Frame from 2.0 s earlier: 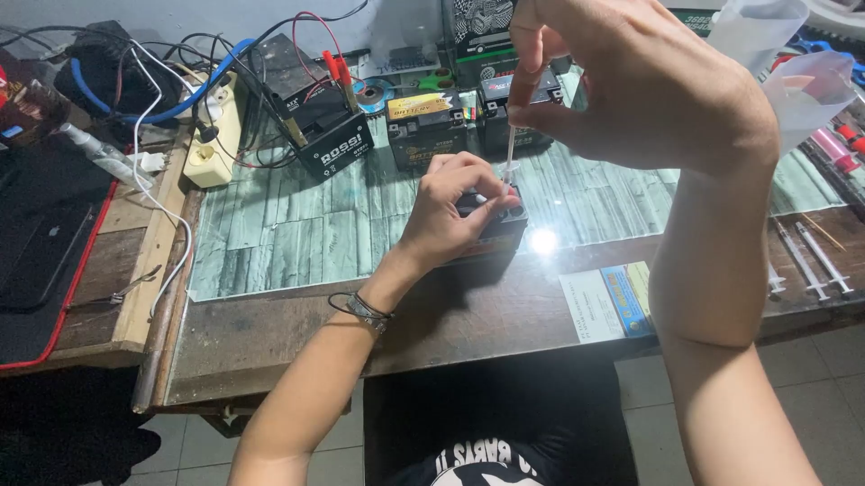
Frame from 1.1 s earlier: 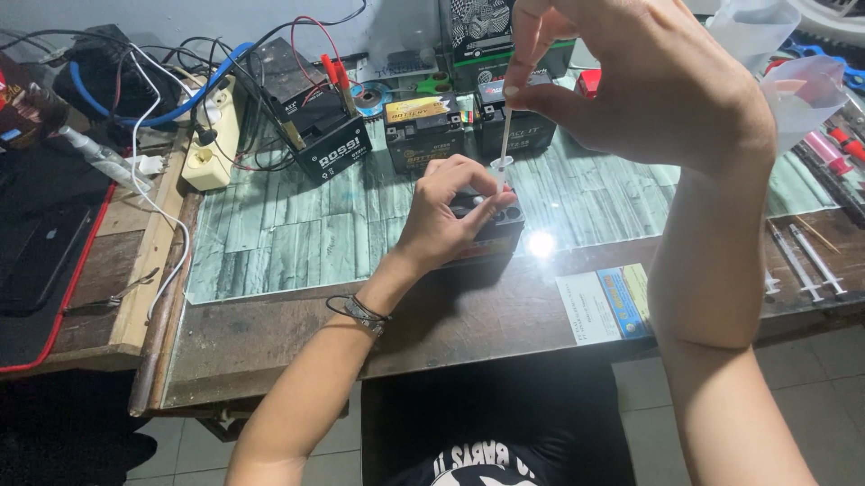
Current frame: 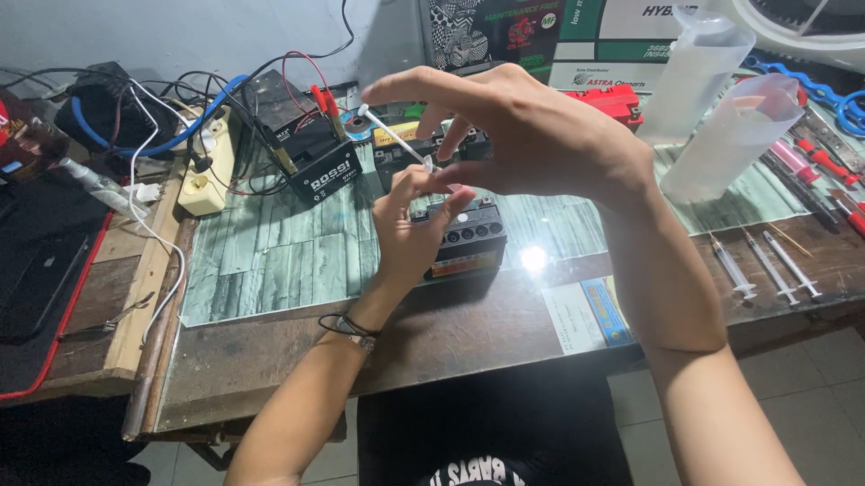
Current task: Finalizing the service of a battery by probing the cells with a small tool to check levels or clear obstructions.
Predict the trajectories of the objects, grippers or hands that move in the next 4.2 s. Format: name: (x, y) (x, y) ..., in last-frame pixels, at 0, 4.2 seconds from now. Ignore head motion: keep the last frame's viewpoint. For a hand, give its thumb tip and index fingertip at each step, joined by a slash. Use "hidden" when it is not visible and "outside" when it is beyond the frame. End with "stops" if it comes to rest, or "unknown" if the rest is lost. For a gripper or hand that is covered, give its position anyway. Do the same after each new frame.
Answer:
left hand: (470, 196)/(452, 186) (477, 180)/(480, 179)

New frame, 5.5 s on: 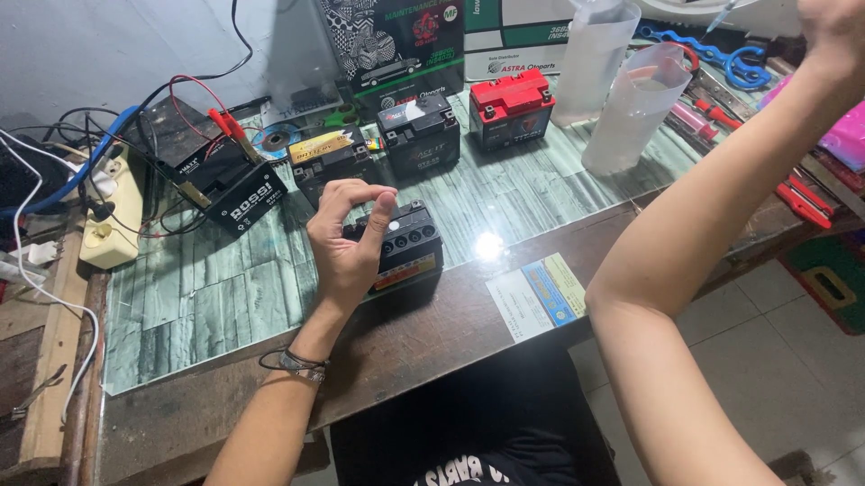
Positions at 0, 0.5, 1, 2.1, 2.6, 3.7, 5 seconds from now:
thin clear syringe with white plunger: hidden hidden (482, 80) (366, 201) (369, 199) (380, 203) (381, 211)
left hand: (387, 197)/(392, 192) (386, 198)/(391, 191) (377, 199)/(384, 196) (342, 199)/(359, 177) (345, 203)/(365, 181) (391, 216)/(392, 210) (391, 224)/(388, 217)

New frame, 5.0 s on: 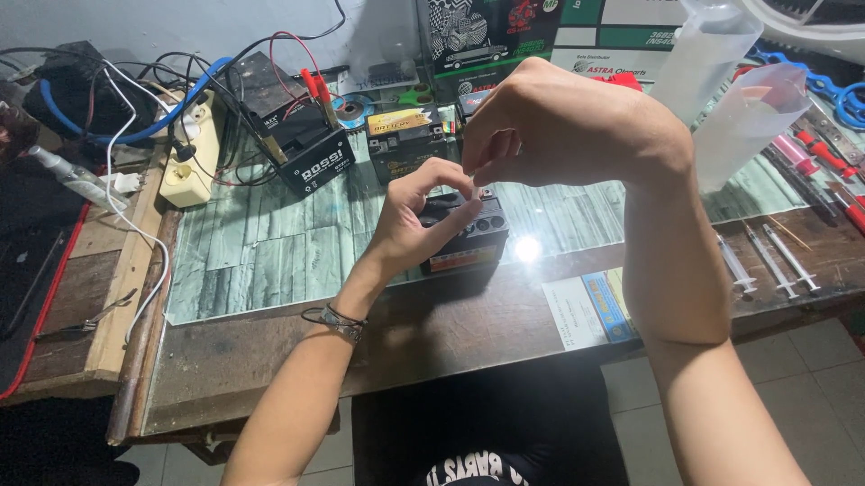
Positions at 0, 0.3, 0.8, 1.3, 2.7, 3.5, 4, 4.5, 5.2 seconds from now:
left hand: (481, 204)/(478, 197) (482, 208)/(476, 202) (482, 207)/(476, 202) (484, 207)/(477, 201) (484, 213)/(470, 212) stops
right hand: (480, 169)/(482, 186) (466, 180)/(476, 186) (472, 175)/(476, 183) (476, 167)/(481, 183) (475, 173)/(480, 191) (475, 158)/(484, 163) (471, 152)/(471, 157) (474, 150)/(469, 141) (473, 135)/(478, 118)

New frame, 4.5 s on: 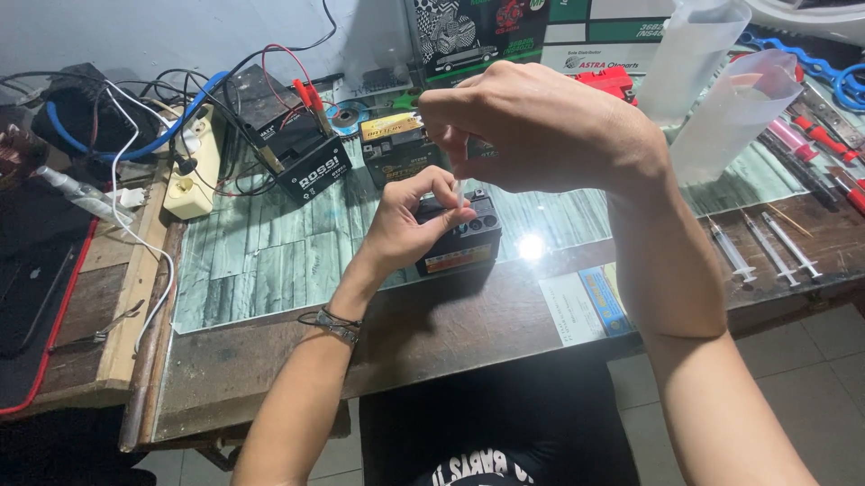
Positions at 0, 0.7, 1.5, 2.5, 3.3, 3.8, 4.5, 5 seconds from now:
thin clear syringe with white plunger: (458, 186) (459, 182) (459, 176) (460, 171) (461, 173) (421, 147) (404, 144) (402, 141)
left hand: (474, 211)/(457, 212) (475, 211)/(458, 212) (474, 212)/(457, 212) (475, 211)/(454, 215) (475, 210)/(456, 213) (456, 191)/(443, 186) (442, 180)/(432, 178) (442, 178)/(431, 184)
right hand: (458, 151)/(451, 142) (454, 136)/(457, 119) (466, 134)/(455, 86) (466, 114)/(459, 71) (460, 137)/(441, 104) (427, 176)/(381, 75) (395, 176)/(346, 81) (402, 176)/(341, 69)

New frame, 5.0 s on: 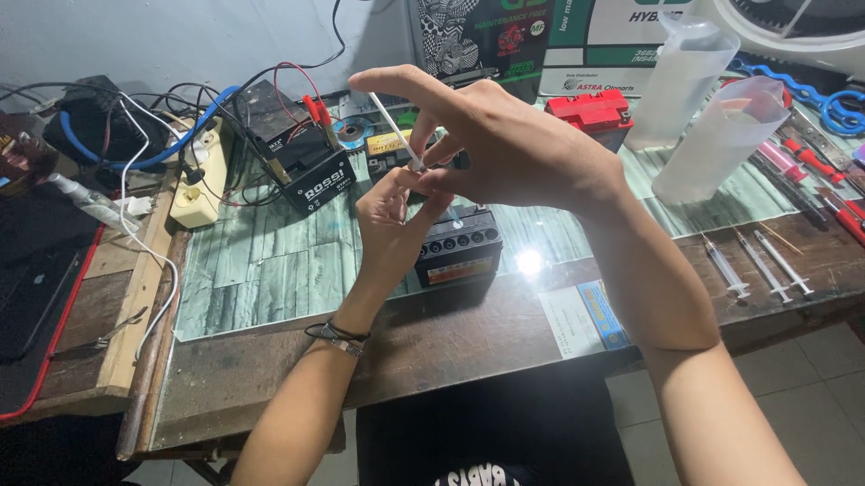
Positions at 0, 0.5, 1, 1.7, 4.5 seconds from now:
left hand: (448, 193)/(438, 198) (446, 192)/(437, 190) (445, 194)/(434, 192) (444, 192)/(436, 182) (453, 193)/(478, 200)
right hand: (412, 190)/(358, 89) (398, 181)/(349, 88) (397, 188)/(345, 80) (393, 182)/(336, 85) unknown

